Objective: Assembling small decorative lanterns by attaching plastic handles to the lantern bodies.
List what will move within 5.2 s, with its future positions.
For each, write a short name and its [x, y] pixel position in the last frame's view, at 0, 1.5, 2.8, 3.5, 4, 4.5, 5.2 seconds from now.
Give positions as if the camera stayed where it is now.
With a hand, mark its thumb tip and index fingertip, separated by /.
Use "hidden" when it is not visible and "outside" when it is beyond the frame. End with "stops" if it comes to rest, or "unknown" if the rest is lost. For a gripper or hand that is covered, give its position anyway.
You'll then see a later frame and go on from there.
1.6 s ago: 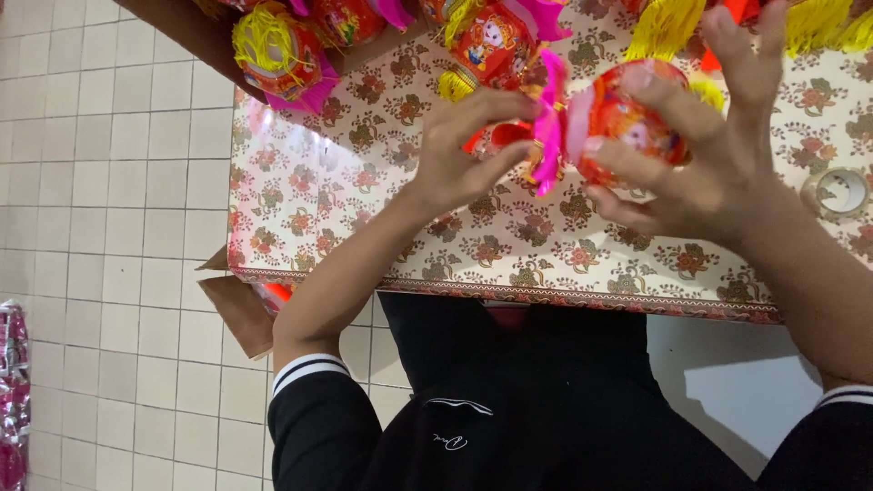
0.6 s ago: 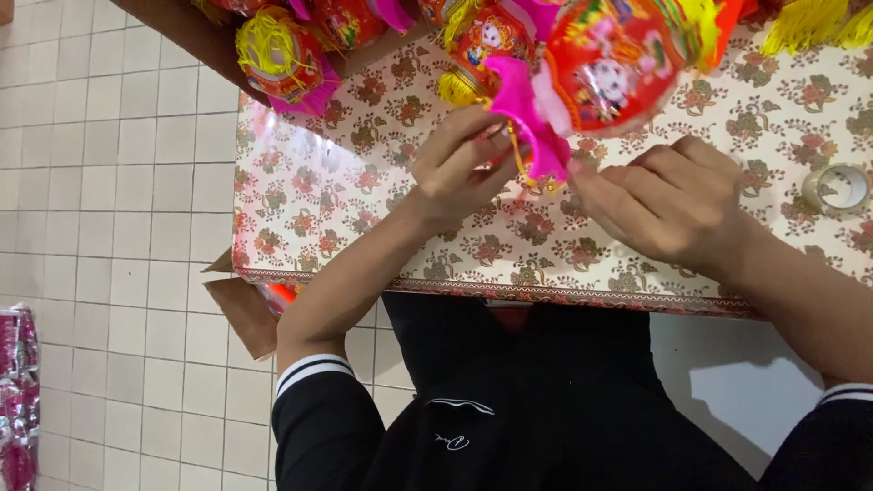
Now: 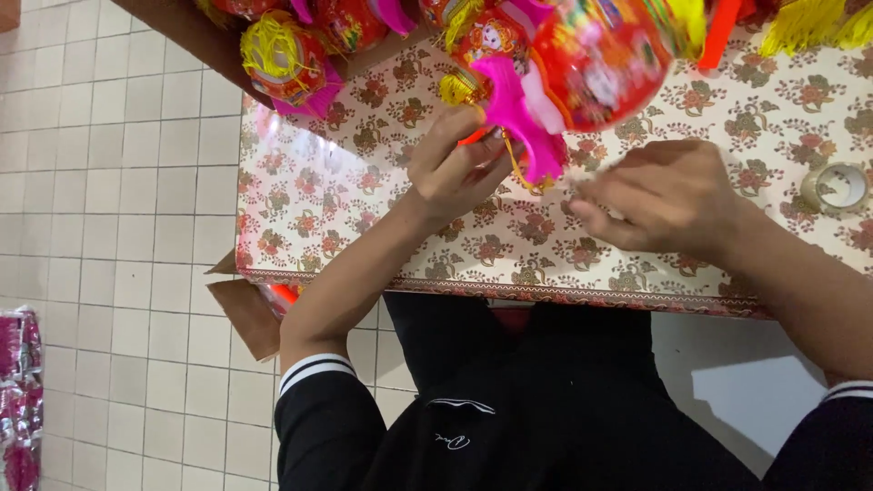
red lantern with pink top and yellow tassel: [595, 60] [584, 141] [565, 128] [552, 132] [632, 78] [653, 53] [586, 127]
left hand: [512, 139]/[490, 151] [523, 145]/[525, 127] [520, 130]/[525, 110] [519, 124]/[520, 96] [520, 148]/[515, 60] [509, 112]/[515, 44] [504, 110]/[494, 83]
right hand: [582, 206]/[592, 192] [594, 185]/[615, 118] [589, 169]/[601, 156] [568, 180]/[620, 88] [674, 94]/outside [693, 45]/outside [596, 163]/[609, 59]

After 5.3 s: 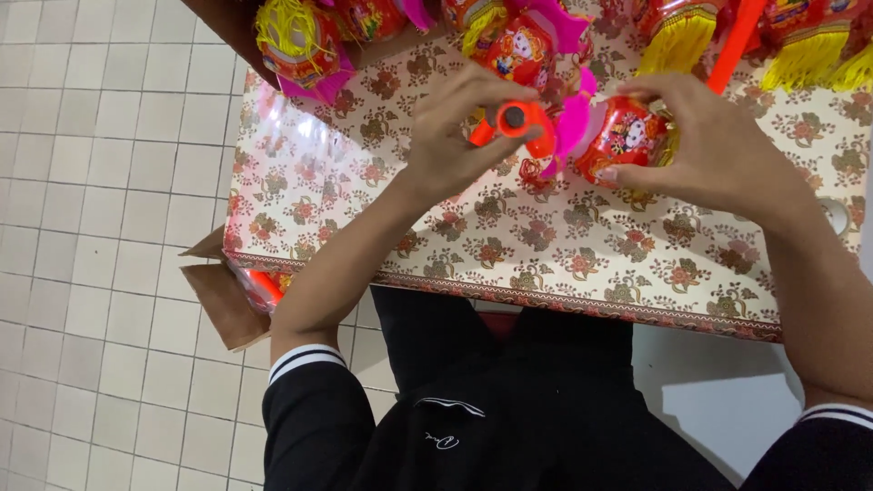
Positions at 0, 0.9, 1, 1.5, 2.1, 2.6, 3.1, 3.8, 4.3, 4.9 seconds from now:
red lantern with pink top and yellow tassel: [619, 139] [642, 128] stops
orange plastic handle tube: [475, 142] [475, 142] [475, 142] [475, 142] [475, 142] [475, 148] [449, 148] [502, 178] [508, 175] [490, 182]
left hand: [535, 129]/[528, 98] [575, 194]/[580, 170] [575, 192]/[578, 171] [570, 185]/[584, 167] [562, 189]/[574, 164] [498, 170]/[465, 132] [456, 157]/[450, 164] [527, 198]/[532, 176] [530, 186]/[537, 169] [528, 209]/[541, 184]
right hand: [604, 179]/[617, 94] [571, 198]/[581, 193] [568, 199]/[586, 194] [567, 196]/[579, 184] [599, 161]/[625, 144] [648, 116]/[693, 89] [610, 184]/[615, 160] [577, 195]/[582, 181] [576, 193]/[575, 179] [578, 201]/[574, 193]

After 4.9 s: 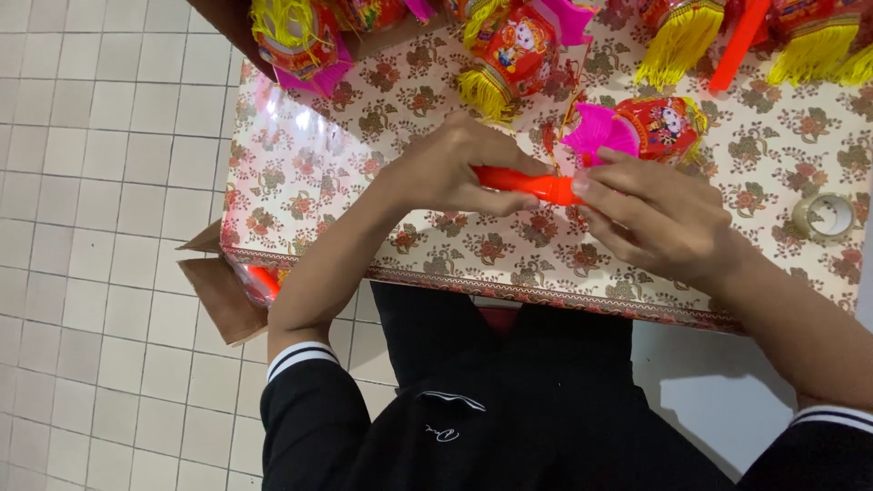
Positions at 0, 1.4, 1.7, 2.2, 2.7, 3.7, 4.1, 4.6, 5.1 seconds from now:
orange plastic handle tube: [502, 179] [530, 157] [554, 131] [560, 120] [567, 117] [559, 133] [555, 140] [557, 120] [509, 63]
left hand: [535, 206]/[549, 179] [540, 153]/[553, 118] [515, 102]/[510, 112] [508, 100]/[518, 69] [523, 107]/[520, 106] [538, 142]/[534, 116] [553, 155]/[543, 123] [556, 127]/[543, 96] [502, 82]/[510, 42]
right hand: [586, 197]/[583, 189] [593, 170]/[605, 155] [622, 156]/[638, 141] [628, 153]/[649, 130] [630, 149]/[651, 128] [606, 147]/[624, 141] [598, 157]/[613, 145] [667, 152]/[637, 98] [618, 163]/[641, 52]

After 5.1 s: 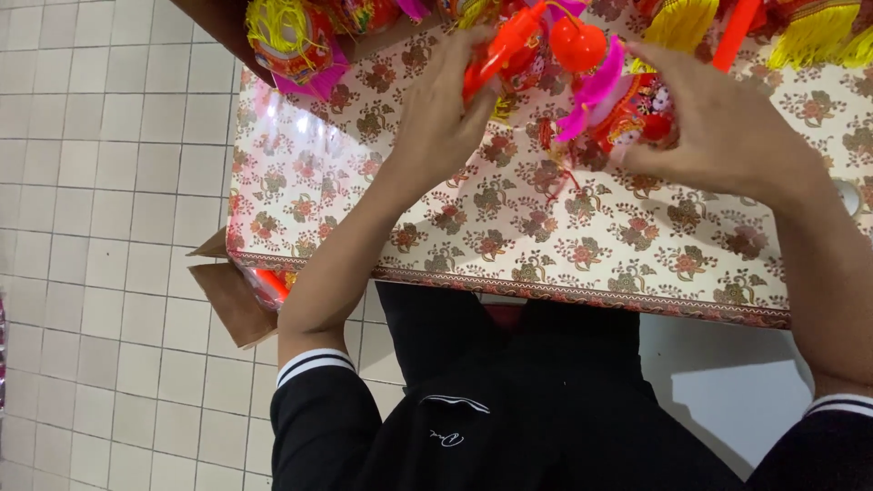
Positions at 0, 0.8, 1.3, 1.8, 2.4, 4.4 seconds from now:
red lantern with pink top and yellow tassel: [633, 112] [620, 78] [624, 75] [628, 72] [655, 78] hidden
orange plastic handle tube: [491, 63] [471, 68] [465, 76] [467, 72] [545, 84] outside
left hand: [491, 81]/[496, 40] [466, 60]/[502, 62] [458, 61]/[509, 45] [462, 62]/[504, 38] [548, 90]/[557, 61] outside
right hand: [611, 157]/[631, 45] [602, 115]/[666, 20] [608, 106]/[669, 12] [615, 105]/[667, 15] [646, 97]/[702, 21] outside

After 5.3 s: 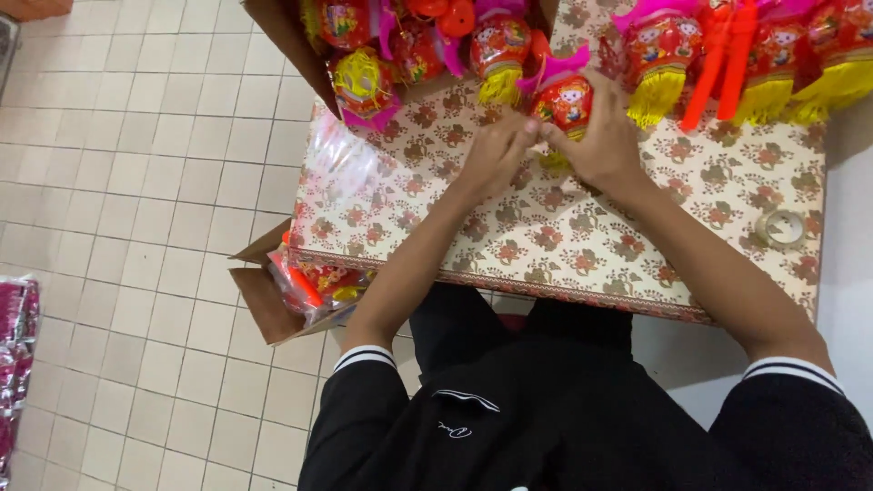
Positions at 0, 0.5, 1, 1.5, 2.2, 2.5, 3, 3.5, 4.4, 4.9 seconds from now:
red lantern with pink top and yellow tassel: [565, 104] [600, 123] [659, 148] [604, 133] [600, 130] [601, 138] stops
orange plastic handle tube: hidden hidden [515, 144] [496, 141] [509, 167] [514, 173] [517, 176] [514, 172] stops
left hand: [535, 124]/[544, 129] [526, 137]/[522, 67] [525, 121]/[527, 109] [502, 144]/[508, 136] [516, 172]/[513, 166] [523, 186]/[522, 168] [523, 181]/[519, 180] [525, 185]/[517, 167] [525, 177]/[524, 162] [524, 176]/[522, 163]
right hand: [532, 125]/[580, 73] [628, 124]/[612, 81] [715, 135]/[687, 125] [630, 120]/[617, 92] [588, 144]/[592, 128] [529, 184]/[544, 156] [539, 183]/[551, 170] [535, 178]/[552, 159] [536, 173]/[551, 158] [537, 169]/[549, 161]

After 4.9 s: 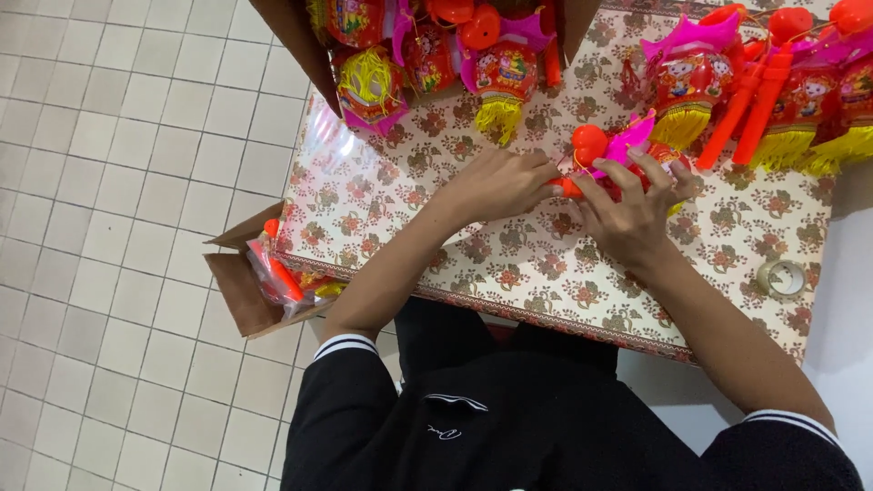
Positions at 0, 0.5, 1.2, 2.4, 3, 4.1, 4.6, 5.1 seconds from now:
orange plastic handle tube: [548, 185] [550, 189] [545, 187] [528, 125] [535, 157] [543, 184] [542, 182] [521, 147]
left hand: [555, 195]/[553, 180] [555, 194]/[551, 181] [553, 198]/[551, 187] [539, 143]/[549, 112] [547, 153]/[556, 142] [563, 202]/[570, 182] [558, 195]/[567, 178] [552, 161]/[562, 151]
right hand: [567, 188]/[581, 181] [574, 184]/[583, 188] [560, 199]/[571, 185] [549, 222]/[553, 210] [535, 232]/[534, 220] [579, 198]/[582, 192] [575, 194]/[578, 180] [569, 200]/[573, 187]

